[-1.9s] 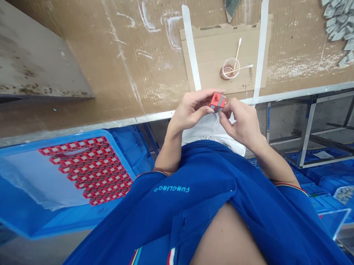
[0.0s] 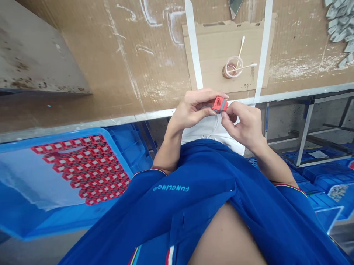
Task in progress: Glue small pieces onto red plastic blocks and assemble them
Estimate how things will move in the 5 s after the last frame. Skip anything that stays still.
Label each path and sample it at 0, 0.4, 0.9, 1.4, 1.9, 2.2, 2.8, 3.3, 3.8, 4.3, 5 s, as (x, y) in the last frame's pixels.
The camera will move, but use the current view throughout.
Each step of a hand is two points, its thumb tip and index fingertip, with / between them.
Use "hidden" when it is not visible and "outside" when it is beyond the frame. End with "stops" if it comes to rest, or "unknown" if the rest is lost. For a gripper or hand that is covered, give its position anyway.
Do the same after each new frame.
red plastic block with gray stripe: (220, 105) (220, 98) (221, 100) (221, 102) (220, 103) (221, 100) (220, 96) (216, 93) stops
cotton swab: (242, 68) (242, 68) (242, 68) (242, 68) (242, 68) (242, 68) (243, 70) (246, 57) (256, 72) (238, 87) (239, 91)
left hand: (219, 117)/(228, 98) (219, 112)/(228, 92) (218, 116)/(228, 98) (218, 116)/(228, 95) (221, 114)/(228, 95) (222, 116)/(228, 92) (223, 108)/(228, 85) (221, 105)/(219, 83) (221, 101)/(225, 84) stops
right hand: (223, 113)/(229, 122) (223, 108)/(227, 115) (220, 113)/(228, 117) (223, 112)/(227, 119) (225, 111)/(228, 119) (228, 107)/(227, 111) (242, 77)/(243, 68) (250, 56)/(244, 61) (262, 68)/(261, 69) (236, 89)/(237, 86) (240, 91)/(237, 94)

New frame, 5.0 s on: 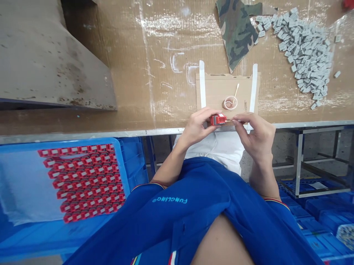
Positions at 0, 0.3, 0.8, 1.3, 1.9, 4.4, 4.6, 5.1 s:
red plastic block with gray stripe: (218, 119) (218, 120) (209, 124) (147, 171) (108, 215) (109, 224) (97, 225) (104, 181)
cotton swab: (233, 121) (232, 119) (231, 105) stops
blue tray with rows of red blocks: (61, 193) (61, 193) (61, 193) (61, 193) (60, 197) (33, 226) stops
left hand: (220, 126)/(223, 115) (221, 126)/(224, 115) (212, 133)/(215, 117) (150, 183)/(154, 158) (106, 225)/(108, 199) (107, 227)/(107, 214) (95, 230)/(94, 214) (106, 193)/(104, 168)
right hand: (233, 121)/(231, 122) (231, 119)/(230, 119) (236, 103)/(250, 79) (107, 144)/(111, 145) (130, 176)/(121, 170) (86, 160)/(86, 152) (113, 145)/(112, 144) (131, 174)/(126, 157)

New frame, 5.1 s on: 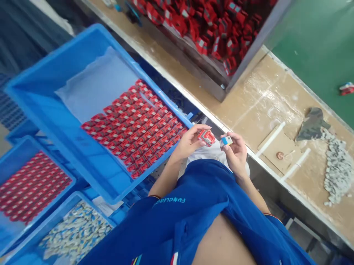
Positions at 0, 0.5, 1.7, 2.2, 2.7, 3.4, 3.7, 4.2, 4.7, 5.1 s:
red plastic block with gray stripe: (207, 137) (244, 144) (286, 165) (274, 159) (303, 175) (321, 190) (334, 190) (335, 185) (312, 183) (297, 197)
small gray, blue and yellow piece: (226, 141) (268, 153) (297, 166) (284, 153) (311, 166) (334, 179) (348, 180) (347, 174) (325, 179) (306, 193)
left hand: (207, 145)/(210, 130) (241, 152)/(248, 139) (303, 180)/(284, 157) (280, 170)/(277, 142) (310, 190)/(317, 164) (327, 199)/(338, 171) (334, 200)/(335, 168) (334, 194)/(331, 165) (322, 187)/(306, 164) (302, 204)/(295, 174)
right hand: (222, 147)/(226, 136) (275, 156)/(267, 153) (299, 173)/(300, 167) (264, 164)/(294, 146) (293, 183)/(321, 165) (307, 190)/(343, 176) (327, 199)/outside (331, 194)/outside (304, 181)/(341, 161) (290, 200)/(312, 182)

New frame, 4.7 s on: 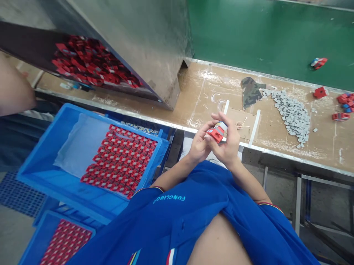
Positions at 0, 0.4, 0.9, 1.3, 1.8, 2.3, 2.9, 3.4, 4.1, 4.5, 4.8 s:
red plastic block with gray stripe: (215, 135) (216, 150) (211, 147) (211, 150) (207, 162) (206, 154) (205, 142) (199, 124) (197, 122) stops
small gray, blue and yellow piece: (221, 128) (220, 144) (212, 140) (212, 143) (210, 155) (209, 146) (209, 134) (204, 115) (202, 116) stops
left hand: (212, 135)/(219, 124) (212, 153)/(221, 135) (206, 153)/(215, 134) (206, 156)/(216, 135) (200, 168)/(212, 145) (202, 158)/(209, 138) (200, 145)/(207, 128) (200, 122)/(206, 113) (199, 120)/(204, 114) (198, 118)/(199, 111) (198, 120)/(199, 112)
right hand: (205, 136)/(219, 111) (209, 155)/(215, 134) (205, 154)/(209, 131) (205, 158)/(210, 133) (202, 171)/(209, 145) (200, 163)/(202, 139) (195, 148)/(202, 123) (190, 129)/(203, 99) (190, 122)/(195, 104) (186, 126)/(192, 104) (186, 127)/(190, 102)

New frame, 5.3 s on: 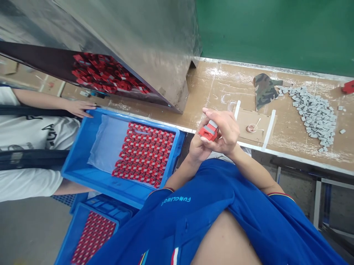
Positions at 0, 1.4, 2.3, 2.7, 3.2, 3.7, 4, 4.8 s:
red plastic block with gray stripe: (208, 133) (207, 130) (204, 130) (201, 128) (198, 128) (201, 125) (199, 122) (200, 123)
small gray, blue and yellow piece: (212, 124) (211, 122) (208, 122) (205, 120) (202, 120) (205, 118) (202, 114) (203, 115)
left hand: (211, 132)/(212, 117) (209, 124)/(210, 115) (205, 124)/(207, 114) (197, 123)/(201, 112) (195, 125)/(197, 112) (199, 124)/(206, 113) (197, 123)/(202, 110) (202, 124)/(210, 115)
right hand: (200, 142)/(201, 115) (197, 139)/(199, 117) (196, 135)/(197, 116) (192, 134)/(194, 116) (192, 135)/(192, 115) (194, 130)/(196, 114) (190, 124)/(194, 112) (190, 126)/(193, 113)

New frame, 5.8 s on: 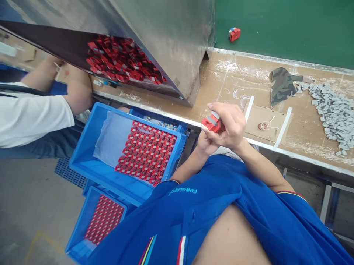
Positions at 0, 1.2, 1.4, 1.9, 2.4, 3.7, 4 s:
red plastic block with gray stripe: (211, 123) (213, 125) (218, 125) (250, 121) (285, 118) (348, 17) hidden
small gray, blue and yellow piece: (215, 116) (215, 114) (220, 113) (240, 115) (276, 109) hidden hidden
left hand: (204, 114)/(219, 109) (216, 133)/(217, 110) (222, 144)/(220, 108) (225, 125)/(225, 108) (210, 119)/(214, 110) (176, 144)/(175, 143) (122, 195)/(111, 198)
right hand: (202, 129)/(206, 110) (217, 132)/(218, 108) (219, 132)/(219, 108) (255, 124)/(234, 109) (298, 119)/(274, 105) outside unknown

